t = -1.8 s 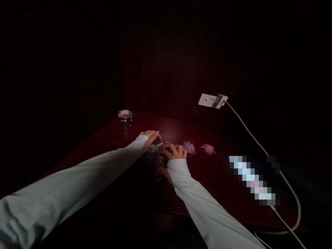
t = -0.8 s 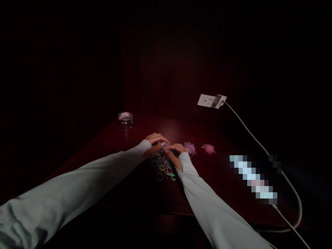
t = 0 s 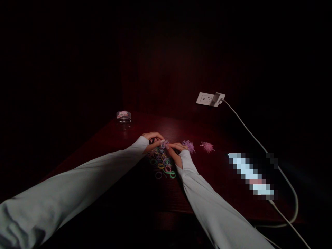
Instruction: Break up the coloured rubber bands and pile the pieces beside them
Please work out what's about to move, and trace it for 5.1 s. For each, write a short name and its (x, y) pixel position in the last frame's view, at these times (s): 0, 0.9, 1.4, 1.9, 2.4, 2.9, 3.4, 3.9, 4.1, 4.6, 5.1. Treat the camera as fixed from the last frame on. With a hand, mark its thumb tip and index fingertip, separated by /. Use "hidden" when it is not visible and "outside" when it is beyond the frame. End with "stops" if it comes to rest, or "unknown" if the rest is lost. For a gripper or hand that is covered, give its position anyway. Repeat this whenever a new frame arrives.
left hand: (162, 141)/(163, 142) (164, 145)/(161, 147) (162, 144)/(161, 146) (162, 143)/(162, 146) (159, 144)/(152, 148) (164, 145)/(165, 146) (162, 139)/(162, 141) (162, 140)/(162, 142) (163, 142)/(163, 143) stops

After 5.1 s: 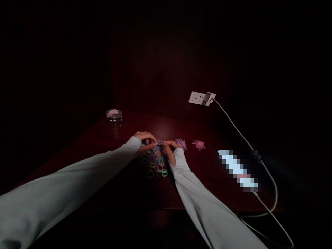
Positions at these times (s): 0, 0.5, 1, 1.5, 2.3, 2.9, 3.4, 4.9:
purple rubber band: (160, 143) (160, 143) (158, 145) (162, 142) (160, 142) (172, 139) (176, 142) hidden
left hand: (155, 143)/(156, 144) (155, 145)/(156, 143) (159, 149)/(156, 148) (158, 145)/(155, 148) (156, 142)/(155, 147) (154, 143)/(153, 147) (154, 145)/(152, 147) (148, 150)/(152, 134)
right hand: (163, 142)/(160, 145) (161, 143)/(160, 146) (158, 143)/(157, 147) (164, 138)/(162, 141) (162, 140)/(159, 147) (175, 135)/(171, 145) (183, 136)/(184, 141) (156, 163)/(155, 146)

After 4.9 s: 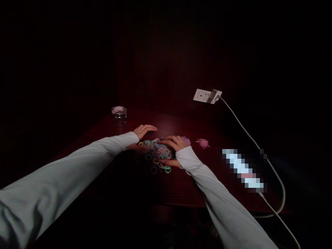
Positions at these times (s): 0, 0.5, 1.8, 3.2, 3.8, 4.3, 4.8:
purple rubber band: hidden hidden (166, 140) (166, 137) (179, 138) hidden hidden
left hand: (152, 147)/(156, 131) (151, 151)/(152, 143) (160, 137)/(160, 140) unknown
right hand: (160, 160)/(159, 143) (164, 147)/(162, 143) (166, 141)/(165, 141) (168, 137)/(165, 141) (184, 135)/(187, 140) (163, 141)/(163, 142) (162, 141)/(162, 142)

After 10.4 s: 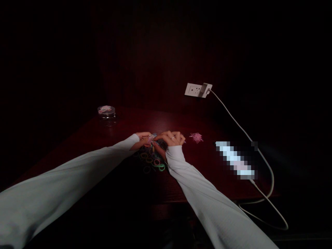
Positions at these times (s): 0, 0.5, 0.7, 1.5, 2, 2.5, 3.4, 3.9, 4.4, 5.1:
purple rubber band: hidden (155, 138) (155, 138) (158, 138) (156, 139) (156, 141) (156, 138) (156, 138) (172, 134) hidden
right hand: (153, 139)/(153, 139) (155, 139)/(154, 139) (158, 138)/(157, 139) (158, 138)/(158, 138) (157, 138)/(157, 139) (156, 138)/(157, 140) (158, 137)/(158, 140) (158, 137)/(157, 138) (172, 132)/(173, 136) (178, 137)/(178, 131)

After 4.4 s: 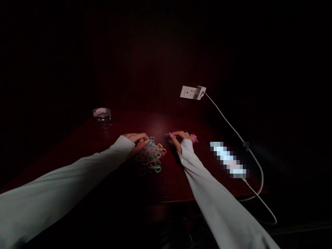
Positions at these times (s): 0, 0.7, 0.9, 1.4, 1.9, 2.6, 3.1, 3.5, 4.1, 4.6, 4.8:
left hand: (148, 140)/(147, 143) (148, 142)/(153, 138) (148, 142)/(153, 139) (149, 144)/(153, 140) (148, 143)/(153, 140) (152, 154)/(154, 140) (146, 140)/(148, 136) (147, 149)/(146, 143) (147, 148)/(149, 144) (147, 139)/(148, 138) (147, 138)/(149, 138)
right hand: (168, 133)/(169, 137) (174, 138)/(174, 132) (165, 144)/(167, 132) (165, 135)/(165, 132) unknown

